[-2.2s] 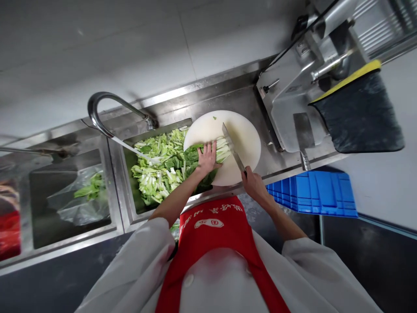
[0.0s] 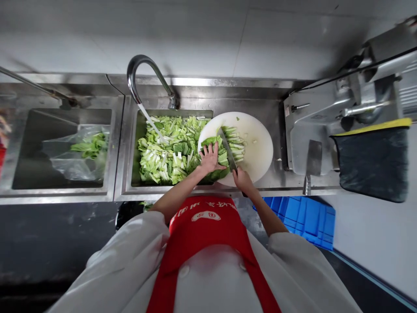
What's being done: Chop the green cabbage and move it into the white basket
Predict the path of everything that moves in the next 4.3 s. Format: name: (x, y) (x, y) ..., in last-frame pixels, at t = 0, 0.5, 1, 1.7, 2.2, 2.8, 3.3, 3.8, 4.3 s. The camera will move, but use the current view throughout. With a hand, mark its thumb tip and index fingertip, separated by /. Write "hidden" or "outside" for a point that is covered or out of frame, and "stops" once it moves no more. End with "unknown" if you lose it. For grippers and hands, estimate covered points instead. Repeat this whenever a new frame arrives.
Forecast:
steel cleaver with black handle: (228, 150) (227, 152) (270, 160) (272, 149) (268, 145) (269, 146) (259, 145) (268, 164) (208, 170)
bunch of leafy green cabbage: (220, 154) (232, 145) (234, 148) (232, 151) (222, 149) hidden hidden hidden hidden
left hand: (224, 167)/(217, 142) (189, 168)/(179, 152) (233, 131)/(221, 119) (234, 160)/(230, 144) (223, 158)/(219, 144) (220, 161)/(218, 156) (228, 138)/(228, 133) (247, 153)/(248, 144) (207, 164)/(205, 156)
right hand: (234, 170)/(236, 172) (234, 172)/(235, 173) (270, 179)/(267, 183) (270, 169)/(271, 171) (268, 163)/(270, 165) (268, 163)/(269, 165) (260, 166)/(261, 168) (267, 178)/(267, 182) (215, 190)/(216, 191)

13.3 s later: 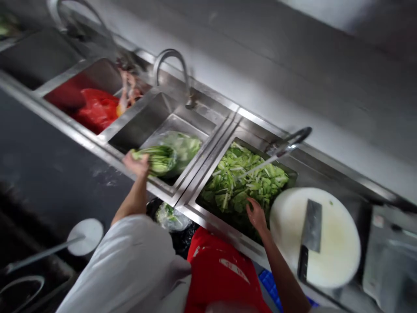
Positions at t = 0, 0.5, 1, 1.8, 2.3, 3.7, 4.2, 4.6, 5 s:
steel cleaver with black handle: (311, 231) (319, 229) (374, 257) (371, 257) (367, 258) (357, 248) (370, 250) (359, 249) (349, 229)
bunch of leafy green cabbage: (155, 159) (230, 172) (323, 234) (321, 231) (322, 225) (319, 233) (311, 230) (305, 228) (308, 230)
left hand: (157, 148)/(152, 146) (226, 164)/(215, 151) (341, 252)/(348, 242) (336, 237)/(341, 218) (331, 244)/(319, 240) (325, 257)/(330, 224) (318, 246)/(324, 216) (317, 245)/(317, 216) (318, 244)/(322, 218)
right hand: (249, 205)/(247, 200) (301, 254)/(307, 242) (357, 283)/(352, 268) (358, 279)/(348, 271) (353, 280)/(344, 272) (346, 274)/(335, 265) (359, 279)/(349, 275) (357, 281)/(346, 272) (344, 252)/(335, 249)

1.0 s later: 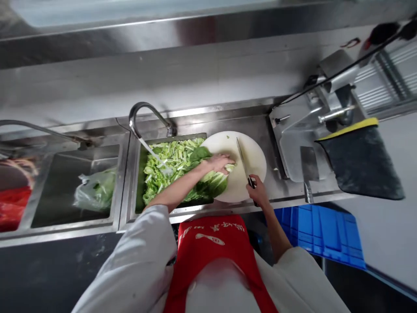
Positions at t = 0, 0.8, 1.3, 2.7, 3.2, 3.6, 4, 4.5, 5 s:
steel cleaver with black handle: (244, 161) (242, 163) (241, 165) (238, 163) (242, 158) (234, 163) (226, 155) (245, 155) (239, 159)
bunch of leafy green cabbage: (212, 172) (216, 170) (214, 165) (215, 172) (213, 174) (211, 175) (212, 176) (214, 175) (222, 170)
left hand: (227, 174)/(234, 163) (226, 166)/(227, 150) (225, 173)/(223, 176) (232, 184)/(221, 160) (226, 180)/(218, 157) (226, 180)/(217, 160) (226, 178)/(219, 159) (232, 181)/(230, 158) (211, 153)/(203, 147)
right hand: (248, 185)/(248, 177) (246, 183)/(245, 182) (246, 186)/(245, 184) (246, 184)/(243, 184) (250, 182)/(249, 183) (247, 184)/(246, 183) (237, 171)/(237, 173) (253, 170)/(254, 172) (251, 178)/(252, 181)

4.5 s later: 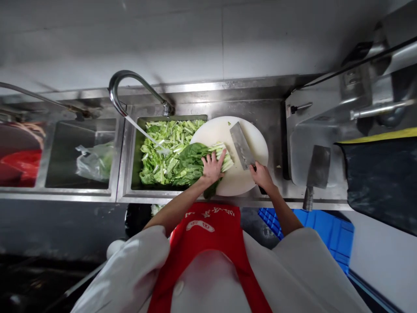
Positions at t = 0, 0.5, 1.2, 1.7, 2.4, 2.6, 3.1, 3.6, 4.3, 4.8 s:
steel cleaver with black handle: (243, 149) (234, 154) (219, 150) (224, 161) (259, 166) (275, 169) (264, 167) (265, 166) (246, 161) (146, 219)
bunch of leafy green cabbage: (205, 165) (215, 162) (217, 160) (220, 154) (231, 152) (233, 156) (221, 154) (179, 145) hidden hidden
left hand: (225, 174)/(226, 150) (205, 141)/(197, 133) (212, 160)/(207, 149) (206, 171)/(203, 157) (222, 127)/(212, 120) (242, 149)/(228, 132) (232, 163)/(226, 146) (190, 141)/(182, 133) (251, 158)/(249, 147) (131, 216)/(125, 215)
right hand: (250, 166)/(251, 168) (244, 177)/(245, 179) (229, 167)/(230, 169) (234, 180)/(235, 182) (263, 192)/(263, 196) (273, 192)/(272, 195) (266, 187)/(266, 190) (265, 182)/(265, 189) (243, 178)/(246, 184) (159, 220)/(161, 221)

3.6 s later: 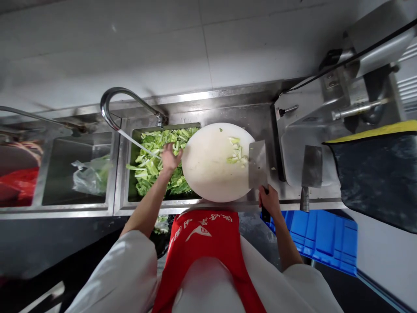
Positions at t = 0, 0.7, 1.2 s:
steel cleaver with black handle: (258, 170) (239, 166) (141, 233)
left hand: (182, 150)/(174, 142) (244, 162)/(241, 152) (127, 230)/(121, 229)
right hand: (259, 186)/(260, 193) (237, 183)/(241, 189) (155, 233)/(157, 233)

